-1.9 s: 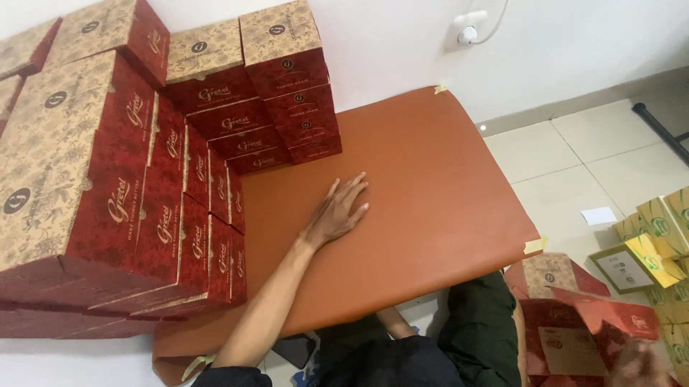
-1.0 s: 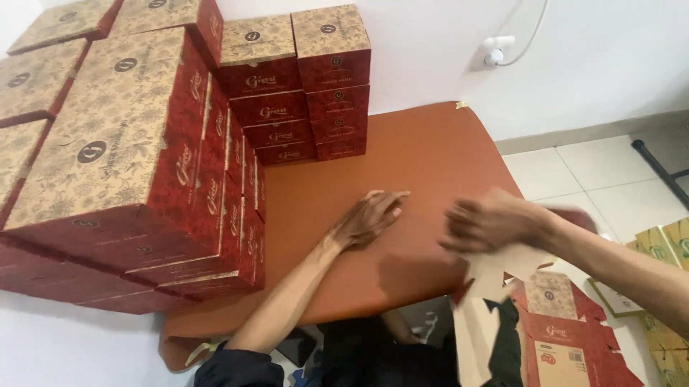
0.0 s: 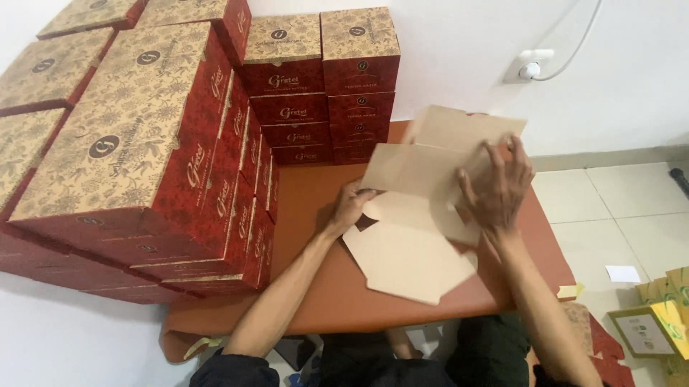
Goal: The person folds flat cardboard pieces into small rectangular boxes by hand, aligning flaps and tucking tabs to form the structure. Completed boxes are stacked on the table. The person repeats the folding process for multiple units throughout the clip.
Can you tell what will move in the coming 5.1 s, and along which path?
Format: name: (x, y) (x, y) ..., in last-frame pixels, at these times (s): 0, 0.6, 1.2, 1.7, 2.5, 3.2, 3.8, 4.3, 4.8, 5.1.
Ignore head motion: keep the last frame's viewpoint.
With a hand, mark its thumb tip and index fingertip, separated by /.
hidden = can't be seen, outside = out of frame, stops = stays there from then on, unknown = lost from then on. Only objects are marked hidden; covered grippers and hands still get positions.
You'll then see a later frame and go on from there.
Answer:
red and tan cardboard box blank: (431, 204) (389, 206) (387, 202) (383, 202) (382, 203) (380, 201) (386, 213) (386, 222) stops
left hand: (380, 192)/(385, 184) (352, 174)/(340, 175) (352, 226)/(318, 191) (367, 265)/(329, 221) (379, 266)/(375, 246) (376, 281)/(368, 273) (383, 289)/(353, 250) (370, 270)/(345, 234) (380, 265)/(373, 235) (346, 249)/(334, 210)
right hand: (458, 171)/(481, 144) (433, 202)/(440, 163) (440, 242)/(444, 213) (413, 265)/(421, 238) (401, 264)/(397, 243) (406, 277)/(411, 263) (409, 252)/(430, 216) (416, 260)/(431, 217) (396, 261)/(393, 239) (410, 241)/(403, 213)

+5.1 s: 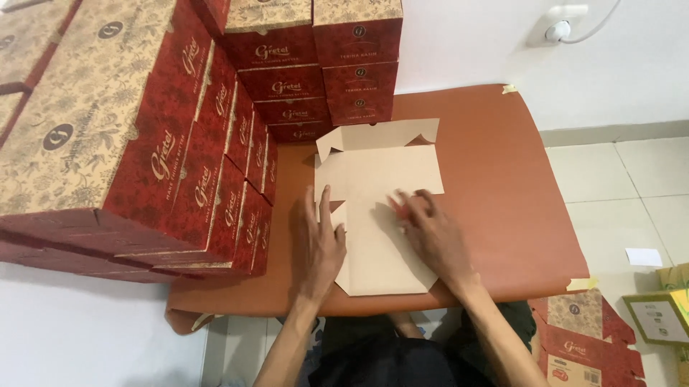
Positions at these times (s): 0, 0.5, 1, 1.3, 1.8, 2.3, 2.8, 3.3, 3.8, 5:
red and tan cardboard box blank: (380, 204) (384, 206) (395, 224) (378, 193) (376, 200) (392, 248) (394, 232) (389, 226) (385, 221) (388, 219)
left hand: (342, 230)/(329, 190) (364, 295)/(369, 282) (351, 254)/(337, 223) (328, 217)/(343, 210) (385, 244)/(374, 219) (381, 269)/(385, 230) (384, 280)/(388, 243) (372, 293)/(380, 249) (364, 268)/(346, 209) (375, 259)/(366, 219)
right hand: (410, 223)/(402, 194) (422, 310)/(410, 251) (435, 235)/(442, 239) (430, 210)/(413, 210) (406, 225)/(397, 203) (399, 266)/(392, 248) (410, 238)/(415, 211) (416, 216)/(420, 187) (411, 215)/(419, 181) (416, 244)/(412, 216)

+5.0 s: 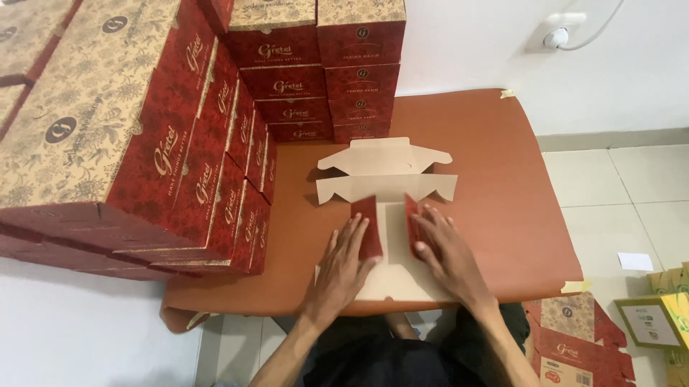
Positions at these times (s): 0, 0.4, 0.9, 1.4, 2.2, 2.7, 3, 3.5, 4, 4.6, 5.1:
red and tan cardboard box blank: (388, 220) (381, 214) (370, 212) (368, 210) (380, 213) (378, 201) (378, 199) (398, 217) (395, 217) (430, 216) (425, 209)
left hand: (374, 259)/(366, 219) (342, 256)/(317, 231) (355, 277)/(312, 237) (377, 292)/(374, 250) (345, 278)/(343, 268) (345, 240)/(335, 231) (382, 246)/(379, 218) (369, 278)/(378, 259) (393, 296)/(409, 256) (355, 273)/(370, 269) (346, 262)/(358, 261)
right hand: (415, 245)/(412, 217) (435, 281)/(447, 258) (417, 279)/(416, 261) (393, 275)/(387, 240) (426, 278)/(436, 245) (423, 233)/(437, 216) (408, 231)/(410, 216) (443, 223)/(469, 184) (451, 223)/(454, 208) (436, 290)/(460, 250) (428, 255)/(421, 250)

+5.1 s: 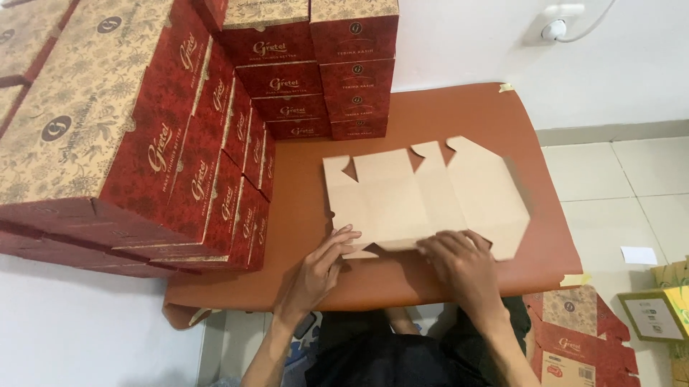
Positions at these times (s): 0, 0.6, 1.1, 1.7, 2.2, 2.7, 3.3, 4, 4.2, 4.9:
red and tan cardboard box blank: (422, 202) (416, 204) (414, 204) (402, 192) (397, 192) (388, 191) (381, 207) (412, 226) (397, 230) (379, 230)
left hand: (343, 256)/(355, 255) (372, 240)/(370, 233) (374, 238)/(376, 228) (378, 237)/(378, 224) (377, 234)/(377, 223) (377, 234)/(376, 227) (380, 312)/(382, 257) (394, 264)/(396, 249) (391, 266)/(407, 263) (372, 270)/(378, 264)
right hand: (425, 249)/(419, 243) (388, 238)/(385, 234) (425, 277)/(423, 218) (401, 228)/(403, 227) (402, 226)/(400, 224) (392, 233)/(401, 224) (429, 231)/(426, 218) (413, 278)/(421, 263) (434, 278)/(433, 270) (439, 301)/(432, 263)

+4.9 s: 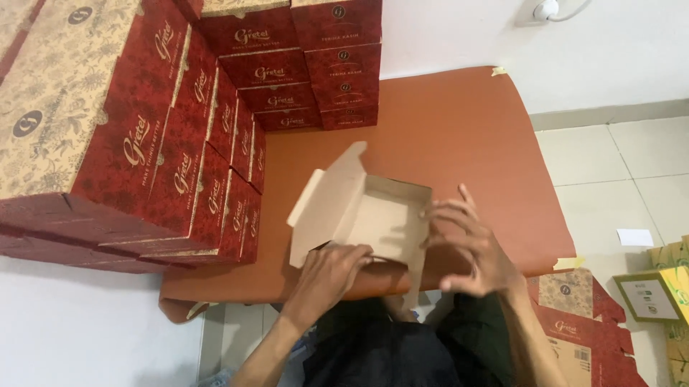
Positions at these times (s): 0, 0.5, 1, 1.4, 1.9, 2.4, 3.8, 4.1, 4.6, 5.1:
red and tan cardboard box blank: (371, 220) (363, 204) (364, 203) (363, 195) (364, 196) (364, 199) (378, 212) (377, 214) (370, 245) (370, 240)
left hand: (365, 260)/(371, 254) (369, 236)/(368, 221) (345, 242)/(364, 218) (348, 244)/(348, 241) (371, 234)/(367, 227) (366, 246)/(368, 235) (330, 229)/(325, 199) (335, 240)/(334, 200) (341, 279)/(353, 220) (352, 287)/(350, 216)
right hand: (431, 289)/(424, 252) (408, 232)/(420, 236) (393, 232)/(396, 223) (389, 228)/(399, 222) (388, 233)/(394, 227) (385, 248)/(382, 229) (419, 223)/(422, 184) (420, 236)/(413, 189) (407, 292)/(389, 222) (400, 281)/(390, 239)

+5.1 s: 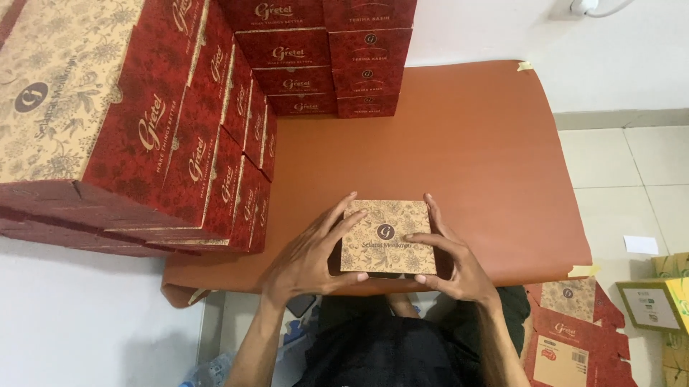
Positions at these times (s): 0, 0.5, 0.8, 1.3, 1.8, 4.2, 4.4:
red and tan cardboard box blank: (388, 239) (388, 239) (388, 240) (403, 216) (446, 174) (436, 65) (436, 65)
red and tan cardboard box blank: (567, 330) (567, 330) (567, 330) (567, 330) (567, 330) hidden (611, 259)
left hand: (367, 286)/(367, 213) (367, 278)/(367, 216) (371, 276)/(367, 215) (390, 257)/(376, 217) (387, 259)/(374, 221) (396, 258)/(389, 221) (412, 265)/(403, 221)
right hand: (415, 282)/(407, 239) (415, 283)/(406, 241) (407, 287)/(399, 249) (404, 276)/(419, 227) (467, 219)/(474, 192) unknown

